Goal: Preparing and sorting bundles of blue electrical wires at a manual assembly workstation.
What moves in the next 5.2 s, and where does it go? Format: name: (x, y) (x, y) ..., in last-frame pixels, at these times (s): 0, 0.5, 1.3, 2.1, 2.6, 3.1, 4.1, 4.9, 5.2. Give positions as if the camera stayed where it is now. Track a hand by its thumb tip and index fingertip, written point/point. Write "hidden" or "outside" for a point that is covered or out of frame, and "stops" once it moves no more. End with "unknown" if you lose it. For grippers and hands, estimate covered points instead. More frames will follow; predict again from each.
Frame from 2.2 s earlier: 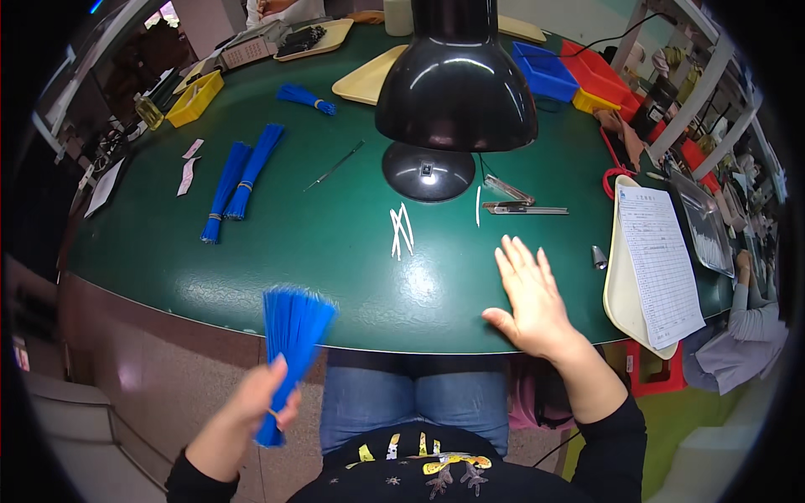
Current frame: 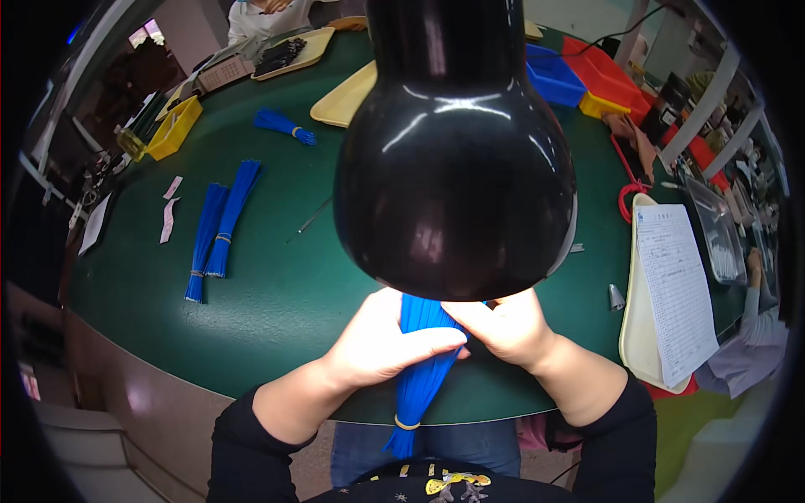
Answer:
blue wire bundle with rubber band: (423, 358) (419, 378) (422, 383) (431, 383) (434, 382) (442, 381) (457, 348) (267, 140) (267, 140)
blue wire bundle with rubber band: (231, 216) (231, 216) (231, 216) (231, 216) (231, 216) (231, 216) (231, 216) (239, 201) (202, 218)
left hand: (460, 329)/(468, 315) (434, 335)/(439, 309) (440, 335)/(444, 310) (435, 333)/(444, 309) (443, 330)/(448, 322) (446, 324)/(446, 327) (463, 362)/(476, 368) (255, 213)/(228, 217) (207, 212)/(219, 220)
right hand: (446, 303)/(445, 292) (459, 315)/(453, 290) (460, 318)/(450, 298) (462, 322)/(454, 256) (459, 332)/(455, 253) (461, 332)/(456, 251) (473, 290)/(467, 262) (449, 440)/(444, 368) (360, 494)/(331, 464)

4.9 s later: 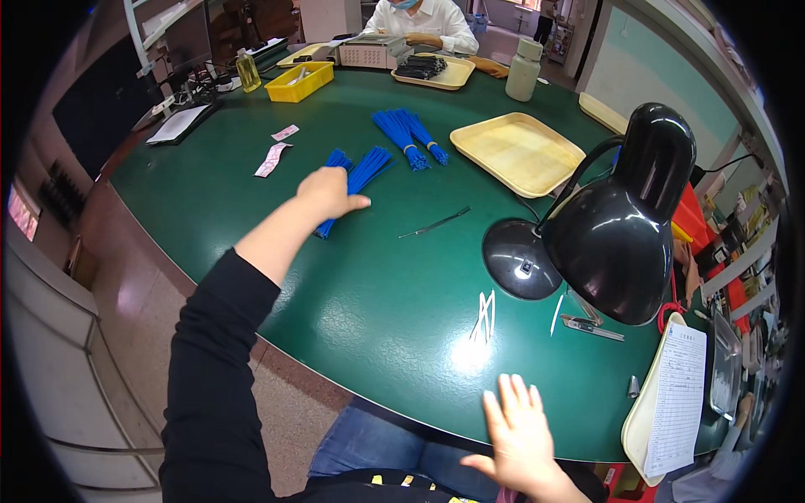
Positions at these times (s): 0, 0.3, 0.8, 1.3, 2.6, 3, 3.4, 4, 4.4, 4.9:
blue wire bundle with rubber band: (358, 177) (333, 175) (492, 351) (488, 355) (473, 372) (472, 374) (475, 378) (469, 382) stops
left hand: (364, 195)/(335, 186) (335, 171)/(337, 184) (500, 368)/(493, 376) (524, 349)/(521, 352) (510, 357)/(512, 333) (511, 360)/(512, 340) (510, 361)/(511, 343) (502, 369)/(498, 353) (493, 374)/(476, 372) (497, 372)/(494, 362)
right hand: (462, 461)/(487, 395) (371, 484)/(357, 448) (534, 320)/(512, 296) (527, 340)/(531, 312) (519, 360)/(531, 320) (514, 368)/(523, 327) (517, 361)/(524, 318) (510, 389)/(516, 342) stops

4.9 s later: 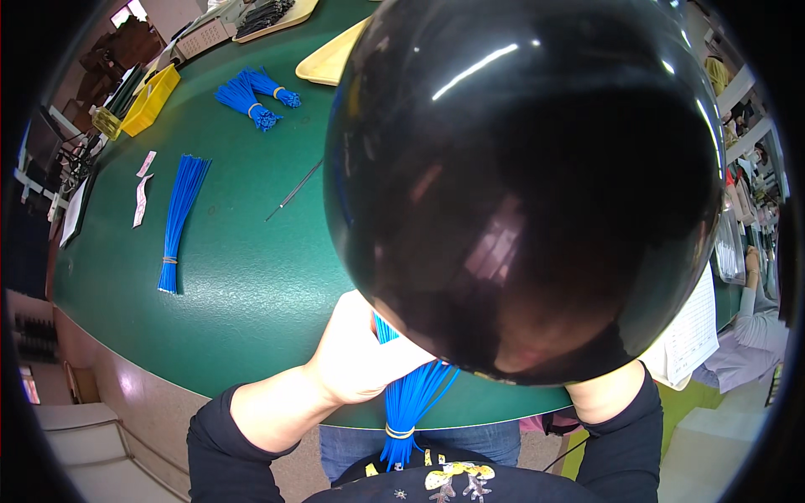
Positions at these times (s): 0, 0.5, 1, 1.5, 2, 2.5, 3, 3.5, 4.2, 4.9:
left hand: (437, 354)/(432, 337) (438, 357)/(438, 335) (439, 359)/(413, 360) (434, 356)/(430, 317) (433, 340)/(435, 282) (443, 340)/(436, 276) (437, 348)/(422, 336) (432, 351)/(411, 290) (428, 338)/(416, 333) (436, 331)/(426, 326)
right hand: (475, 354)/(463, 288) (473, 348)/(463, 273) (477, 324)/(481, 211) (468, 337)/(472, 242) (471, 324)/(490, 228) (475, 334)/(467, 260) (487, 353)/(474, 271) (482, 337)/(472, 248) (526, 256)/(475, 193) (471, 281)/(482, 227)

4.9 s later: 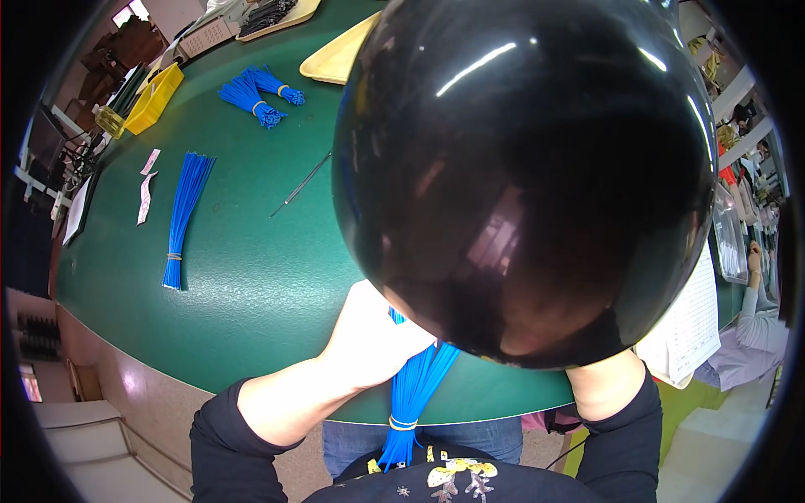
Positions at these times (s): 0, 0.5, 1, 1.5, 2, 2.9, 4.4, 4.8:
left hand: (436, 327)/(427, 321) (432, 337)/(410, 331) (433, 328)/(416, 300) (429, 328)/(414, 308) (434, 321)/(426, 319) (436, 319)/(434, 268) (438, 318)/(440, 292) (439, 322)/(440, 307)

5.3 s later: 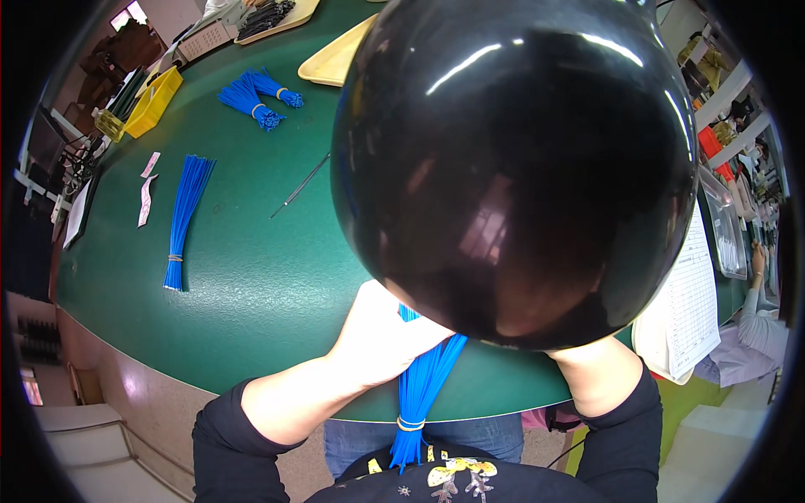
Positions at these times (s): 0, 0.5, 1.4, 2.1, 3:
right hand: (455, 295)/(476, 207) (467, 308)/(486, 202) (462, 292)/(479, 207) unknown

